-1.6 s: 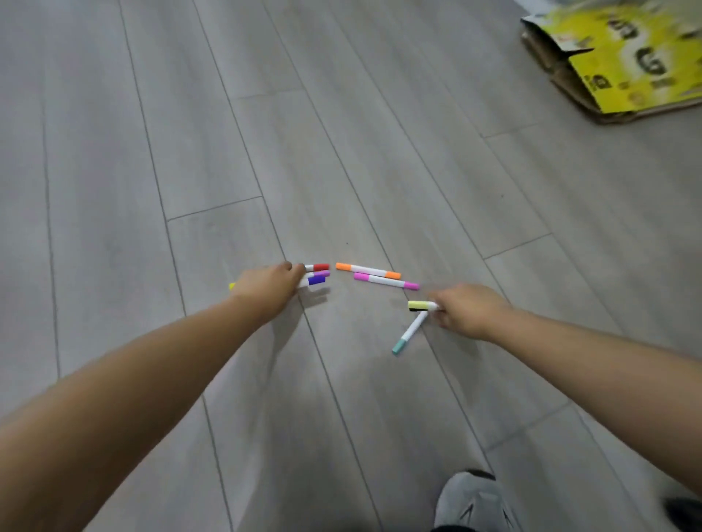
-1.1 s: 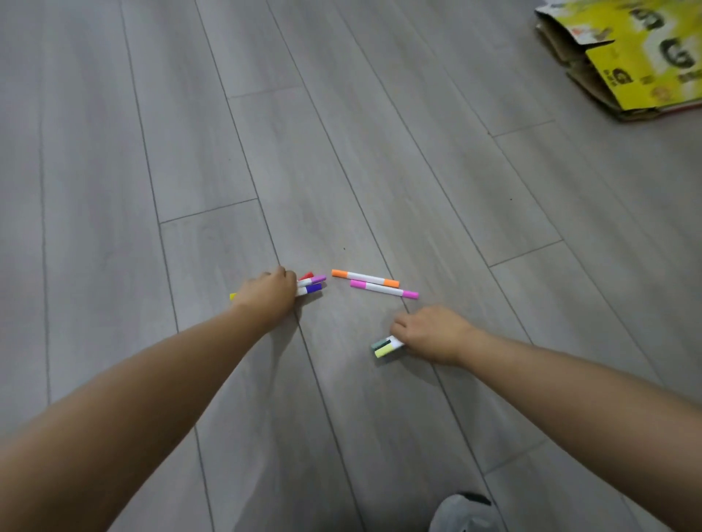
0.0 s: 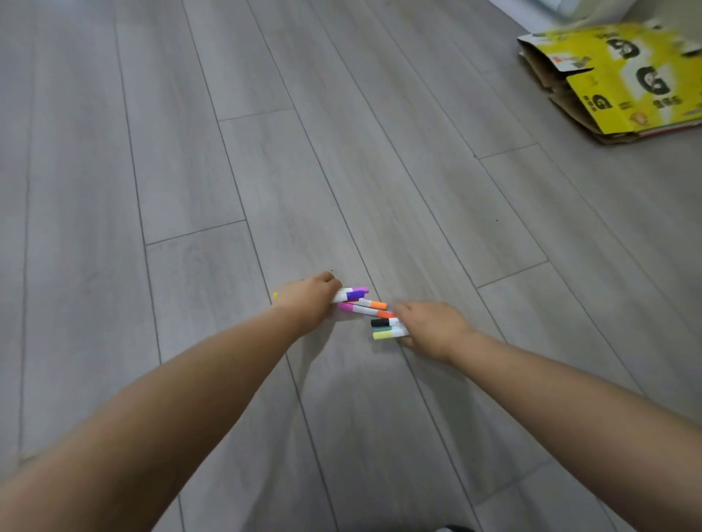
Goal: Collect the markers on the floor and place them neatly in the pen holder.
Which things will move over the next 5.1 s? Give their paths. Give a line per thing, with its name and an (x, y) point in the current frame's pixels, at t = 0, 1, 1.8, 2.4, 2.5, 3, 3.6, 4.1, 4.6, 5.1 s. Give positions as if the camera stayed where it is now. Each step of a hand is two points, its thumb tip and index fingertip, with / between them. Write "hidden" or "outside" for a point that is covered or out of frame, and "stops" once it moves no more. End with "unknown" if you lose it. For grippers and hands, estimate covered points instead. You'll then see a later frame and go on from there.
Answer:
orange marker: (360, 302) (264, 312) hidden hidden hidden hidden hidden hidden hidden hidden
teal marker: (397, 328) (370, 327) hidden hidden hidden hidden hidden hidden hidden hidden
red-orange marker: (399, 317) (375, 325) hidden hidden hidden hidden hidden hidden hidden hidden
black marker: (396, 322) (372, 337) hidden hidden hidden hidden hidden hidden hidden hidden
pale yellow marker: (398, 333) (375, 348) hidden hidden hidden hidden hidden hidden hidden hidden
light purple marker: (340, 292) (243, 324) hidden hidden hidden hidden hidden hidden hidden hidden
dark purple marker: (336, 297) (236, 337) hidden hidden hidden hidden hidden hidden hidden hidden
left hand: (330, 302)/(333, 292) (205, 336)/(219, 320) unknown
right hand: (396, 333)/(399, 316) (394, 341)/(384, 328) unknown

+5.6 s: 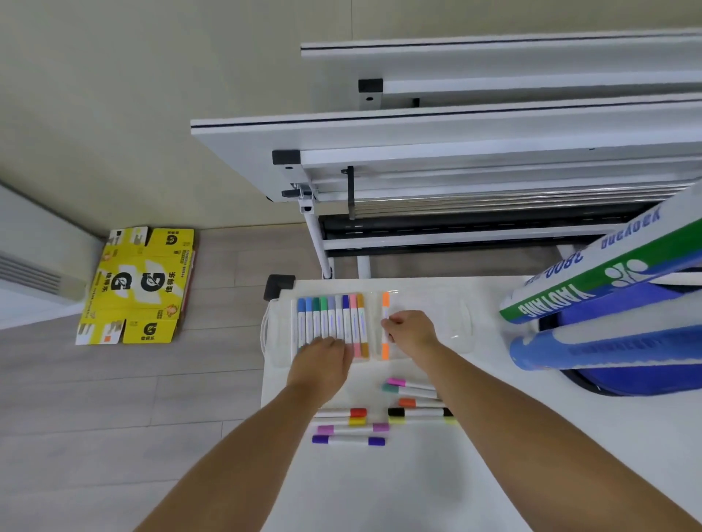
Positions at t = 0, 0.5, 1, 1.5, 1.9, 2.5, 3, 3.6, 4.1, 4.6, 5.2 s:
bright pink marker: (416, 385) (416, 385) (416, 385) (416, 385) (406, 357) (384, 323) stops
teal marker: (414, 392) (414, 392) (414, 392) (414, 392) (414, 392) (414, 392) (414, 392) (411, 400) (406, 333) (391, 323) (390, 323)
left hand: (346, 349)/(340, 355) (340, 348)/(345, 340) (362, 345)/(354, 318) stops
right hand: (386, 319)/(386, 337) (376, 316)/(380, 326) (381, 319)/(390, 334) (427, 380)/(430, 385) (411, 363)/(415, 372) (384, 316)/(389, 323) (405, 333)/(406, 343) (423, 416)/(422, 403) (405, 345)/(414, 344) (382, 322)/(396, 333) (401, 322)/(405, 336)

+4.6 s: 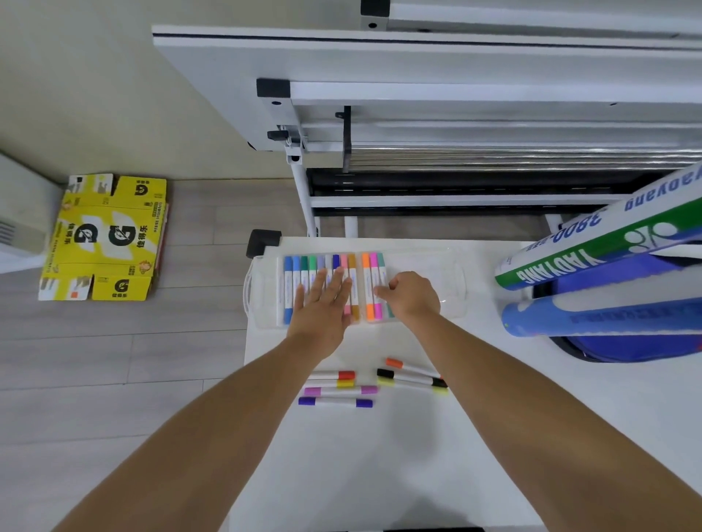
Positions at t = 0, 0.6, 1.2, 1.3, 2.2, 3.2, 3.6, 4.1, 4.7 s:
red-orange marker: (417, 369) (417, 369) (417, 369) (417, 369) (408, 318) (393, 285) stops
black marker: (411, 377) (411, 377) (411, 377) (411, 377) (411, 377) (411, 377) (411, 377) (411, 368) (402, 284)
right hand: (375, 284)/(389, 296) (394, 285)/(398, 299) (385, 280)/(393, 289) (385, 280)/(393, 290) (412, 326)/(418, 326) (394, 281)/(397, 292) (405, 331)/(411, 331) (421, 377)/(425, 369) (400, 283)/(407, 292)

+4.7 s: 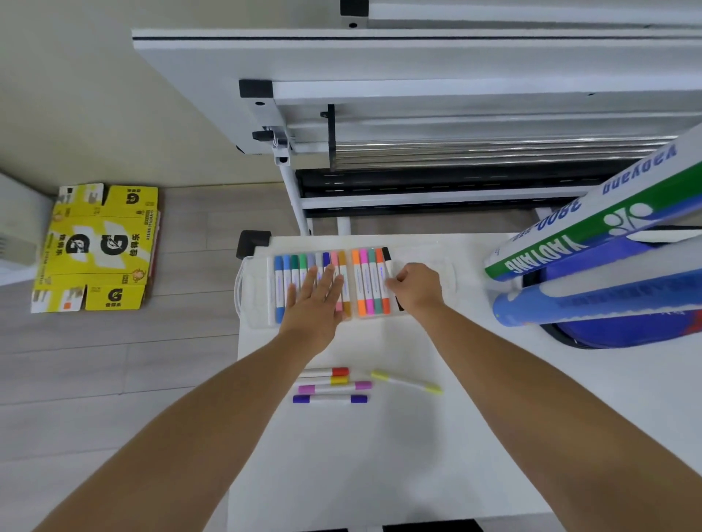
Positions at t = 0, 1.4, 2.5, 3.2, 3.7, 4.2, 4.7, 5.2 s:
pale yellow marker: (406, 382) (402, 362) (399, 281) stops
red marker: (318, 372) (318, 372) (318, 372) (310, 368) (389, 297) (406, 279) stops
left hand: (340, 308)/(338, 272) (339, 311)/(338, 273) (336, 309)/(339, 275) (261, 364)/(264, 348) (319, 331)/(319, 301) (339, 326)/(338, 291) (336, 324)/(338, 293) (279, 400)/(282, 380)
right hand: (390, 278)/(398, 287) (410, 369)/(415, 366) (400, 279)/(407, 284) (322, 366)/(314, 354) (387, 306)/(394, 312) (405, 274)/(409, 284) (410, 277)/(420, 284) (327, 370)/(329, 367)

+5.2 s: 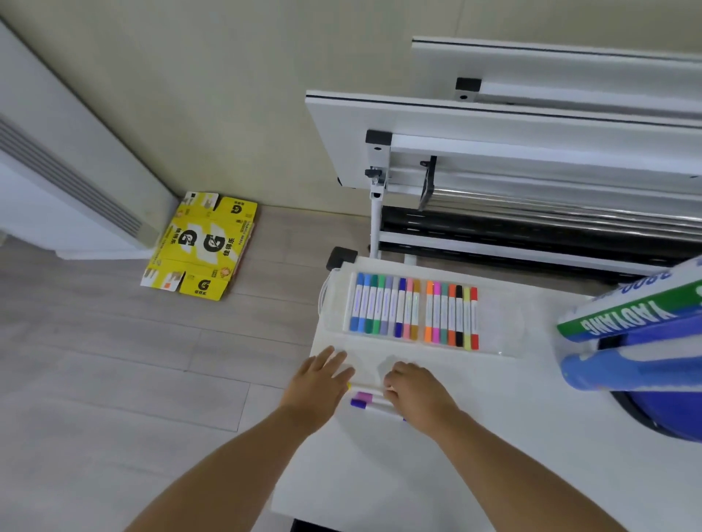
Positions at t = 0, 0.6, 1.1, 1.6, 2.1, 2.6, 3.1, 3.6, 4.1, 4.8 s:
golden yellow marker: (373, 390) (385, 365) (465, 335) (485, 320) stops
light purple marker: (383, 400) (383, 400) (383, 400) (383, 400) (383, 400) (383, 400) (386, 397) (444, 354) (503, 323) (495, 318)
left hand: (339, 400)/(344, 382) (353, 367)/(359, 348) (446, 318)/(448, 306) (415, 338)/(418, 309) (411, 340)/(416, 309) (397, 343)/(404, 322) (340, 381)/(348, 363) (375, 357)/(381, 339) (433, 335)/(443, 312) (438, 336)/(443, 311)
right hand: (388, 383)/(389, 382) (398, 373)/(399, 371) (483, 348)/(480, 348) (486, 326)/(494, 338) (485, 320)/(485, 326) (479, 324)/(485, 331) (404, 398)/(398, 386) (448, 370)/(451, 374) (503, 329)/(498, 333) (489, 321)/(498, 337)

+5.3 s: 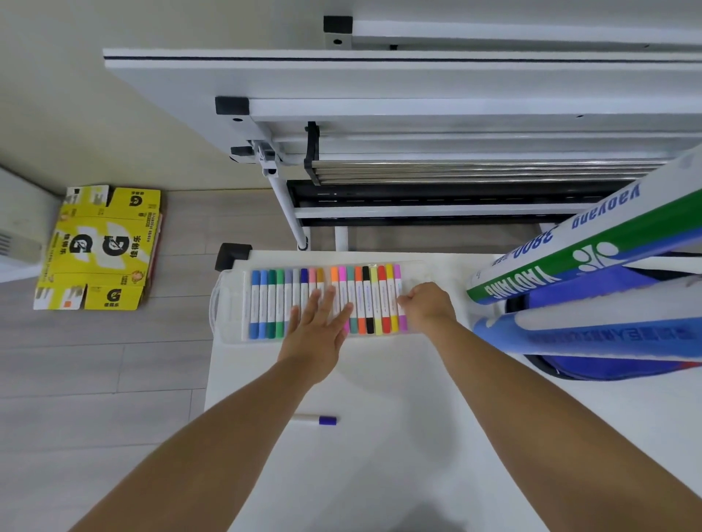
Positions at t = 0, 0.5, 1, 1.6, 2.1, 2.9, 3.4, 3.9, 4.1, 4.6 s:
light purple marker: (399, 297) (389, 321) (389, 321) (389, 321) (389, 321) (389, 321) (389, 321) (389, 321) (389, 321) hidden
dark purple marker: (305, 419) (305, 419) (299, 420) (395, 331) (408, 297) (405, 331) (391, 342) (391, 342) (391, 342) hidden
clear plastic marker case: (328, 302) (328, 302) (328, 302) (328, 302) (328, 302) (328, 302) (324, 321) (314, 319) (319, 314) (364, 327)
left hand: (344, 327)/(349, 297) (314, 352)/(323, 325) (236, 394)/(246, 373) (334, 344)/(343, 317) (340, 340)/(341, 306) (324, 371)/(332, 338) (232, 333)/(234, 308) (200, 298)/(201, 266) (240, 288)/(242, 239) (410, 376)/(405, 319)
right hand: (402, 295)/(408, 305) (368, 330)/(378, 333) (302, 425)/(308, 411) (396, 341)/(404, 349) (407, 294)/(413, 304) (411, 332)/(415, 336) (405, 352)/(418, 328) (419, 332)/(435, 313) (424, 323)/(426, 321) (451, 316)/(422, 331)

